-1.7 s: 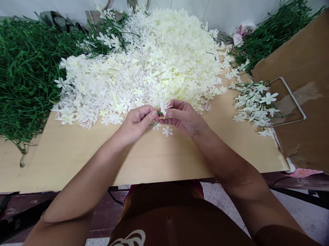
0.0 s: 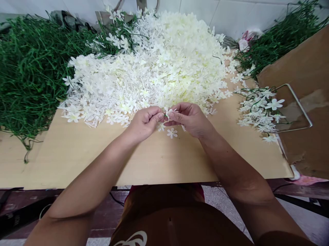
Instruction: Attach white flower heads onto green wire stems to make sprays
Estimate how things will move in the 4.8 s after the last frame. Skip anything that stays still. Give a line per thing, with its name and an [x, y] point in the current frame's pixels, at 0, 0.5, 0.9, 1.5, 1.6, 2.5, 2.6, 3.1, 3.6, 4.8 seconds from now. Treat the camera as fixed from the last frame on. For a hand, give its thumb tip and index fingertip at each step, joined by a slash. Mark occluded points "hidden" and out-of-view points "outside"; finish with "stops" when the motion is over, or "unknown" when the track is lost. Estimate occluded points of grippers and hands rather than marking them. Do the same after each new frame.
branched green wire stem: [162, 118] [163, 118] [162, 119] [162, 120] [163, 119] [163, 124] [162, 124] [161, 124] [154, 111] [146, 120]
white flower head: [168, 113] [169, 117] [170, 117] [169, 117] [170, 117] [168, 122] [168, 121] [167, 120] [171, 108] [139, 143]
left hand: [169, 113]/[161, 123] [169, 114]/[162, 124] [171, 117]/[164, 125] [168, 116]/[163, 123] [169, 116]/[162, 124] [170, 118]/[161, 127] [171, 117]/[161, 126] [171, 117]/[160, 127] [155, 94]/[153, 106] [153, 123]/[151, 122]
right hand: [169, 114]/[172, 116] [167, 119]/[171, 116] [168, 120]/[169, 117] [169, 118]/[171, 115] [170, 117]/[171, 114] [165, 131]/[172, 121] [165, 131]/[173, 121] [162, 127]/[170, 121] [167, 111]/[174, 110] [169, 119]/[166, 121]

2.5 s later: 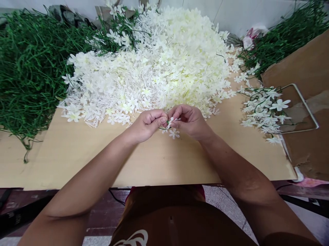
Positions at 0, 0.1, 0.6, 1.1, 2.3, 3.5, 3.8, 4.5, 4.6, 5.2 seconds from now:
branched green wire stem: [165, 125] [165, 125] [163, 124] [156, 111] [148, 120] [133, 122] hidden hidden hidden [146, 121]
white flower head: [171, 122] [171, 122] [169, 121] [174, 109] [141, 144] hidden hidden hidden hidden [132, 142]
white flower head: [164, 130] [164, 130] [164, 130] [164, 130] hidden hidden [162, 108] [167, 110] [168, 111] [170, 114]
left hand: [174, 118]/[163, 128] [174, 118]/[164, 127] [174, 118]/[163, 128] [158, 94]/[155, 106] [155, 124]/[152, 122] [166, 117]/[167, 119] [161, 109]/[160, 107] [164, 112]/[165, 111] [164, 111]/[165, 109] [148, 124]/[148, 121]
right hand: [168, 132]/[175, 121] [168, 132]/[176, 122] [165, 128]/[173, 121] [171, 112]/[177, 110] [170, 119]/[168, 121] [177, 100]/[178, 102] [176, 107]/[175, 108] [169, 111]/[170, 113] [168, 110]/[171, 111] [166, 111]/[174, 109]

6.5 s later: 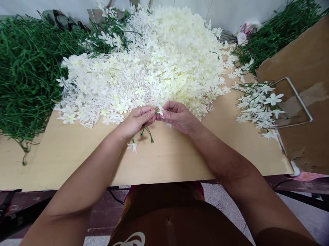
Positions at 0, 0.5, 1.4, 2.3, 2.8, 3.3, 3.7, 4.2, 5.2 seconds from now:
right hand: [161, 113]/[164, 112] [154, 117]/[163, 114] [157, 118]/[163, 115] stops

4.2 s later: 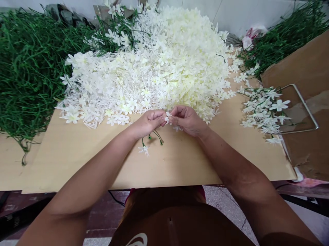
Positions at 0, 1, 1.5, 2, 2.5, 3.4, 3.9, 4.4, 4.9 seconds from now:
white flower head: [144, 149] [142, 149] [143, 149] [146, 149] [144, 148] [157, 147] [158, 144] [158, 144] [157, 147]
left hand: [173, 118]/[162, 125] [173, 118]/[161, 125] [174, 120]/[161, 127] [173, 121]/[162, 127] [175, 118]/[163, 125] [170, 116]/[164, 125] [166, 115]/[163, 122] [167, 115]/[164, 113] [166, 112]/[163, 112]
right hand: [167, 122]/[171, 119] [167, 123]/[170, 118] [167, 126]/[172, 119] [167, 126]/[172, 120] [167, 120]/[173, 116] [172, 117]/[172, 115] [168, 117]/[174, 115] [168, 117]/[171, 115] [163, 116]/[168, 118]

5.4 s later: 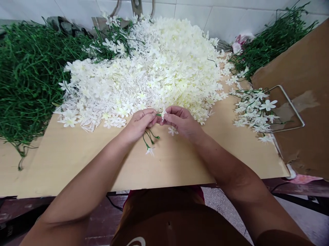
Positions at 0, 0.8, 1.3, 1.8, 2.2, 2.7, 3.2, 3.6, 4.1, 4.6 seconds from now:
white flower head: [150, 150] [141, 152] [146, 149] [147, 148] [148, 148] [153, 147] [152, 147] [153, 146] stops
white flower head: [163, 113] [162, 117] [160, 115] [162, 117] [161, 119] [160, 119] [161, 119] [161, 117] stops
left hand: [158, 114]/[152, 124] [157, 119]/[146, 123] [159, 113]/[149, 124] [162, 112]/[151, 123] [163, 113]/[152, 124] [165, 112]/[154, 124] [166, 114]/[156, 127] [166, 113]/[155, 126] stops
right hand: [163, 115]/[165, 118] [159, 118]/[166, 122] [158, 120]/[161, 120] [159, 119]/[164, 120] [159, 121]/[160, 122] [160, 122]/[161, 125] [161, 123]/[162, 125] [160, 121]/[163, 123] [160, 121]/[163, 123] [161, 118]/[164, 120]

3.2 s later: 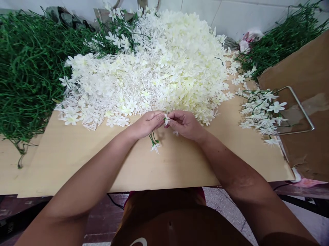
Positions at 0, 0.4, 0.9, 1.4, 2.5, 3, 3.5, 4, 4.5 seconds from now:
branched green wire stem: [152, 133] [152, 133] [154, 134] [154, 132] [156, 123] [146, 119] [153, 116] [145, 111] [139, 112]
white flower head: [156, 147] [157, 146] [160, 146] [159, 145] [164, 135] [164, 132] [174, 132] [164, 122] [158, 122]
white flower head: [167, 119] [167, 117] [167, 118] [168, 116] [168, 108] hidden hidden hidden hidden
left hand: [173, 114]/[162, 127] [173, 112]/[160, 126] [174, 113]/[163, 126] [172, 112]/[162, 125] [164, 105]/[161, 115] [149, 97]/[149, 104] [162, 110]/[152, 90] [150, 102]/[153, 104] [150, 99]/[150, 102]
right hand: [166, 123]/[167, 125] [166, 121]/[168, 123] [165, 121]/[168, 122] [166, 118]/[170, 120] [169, 112]/[171, 111] [159, 128]/[159, 120] [166, 119]/[167, 118] [169, 122]/[169, 118] [164, 117]/[163, 118]

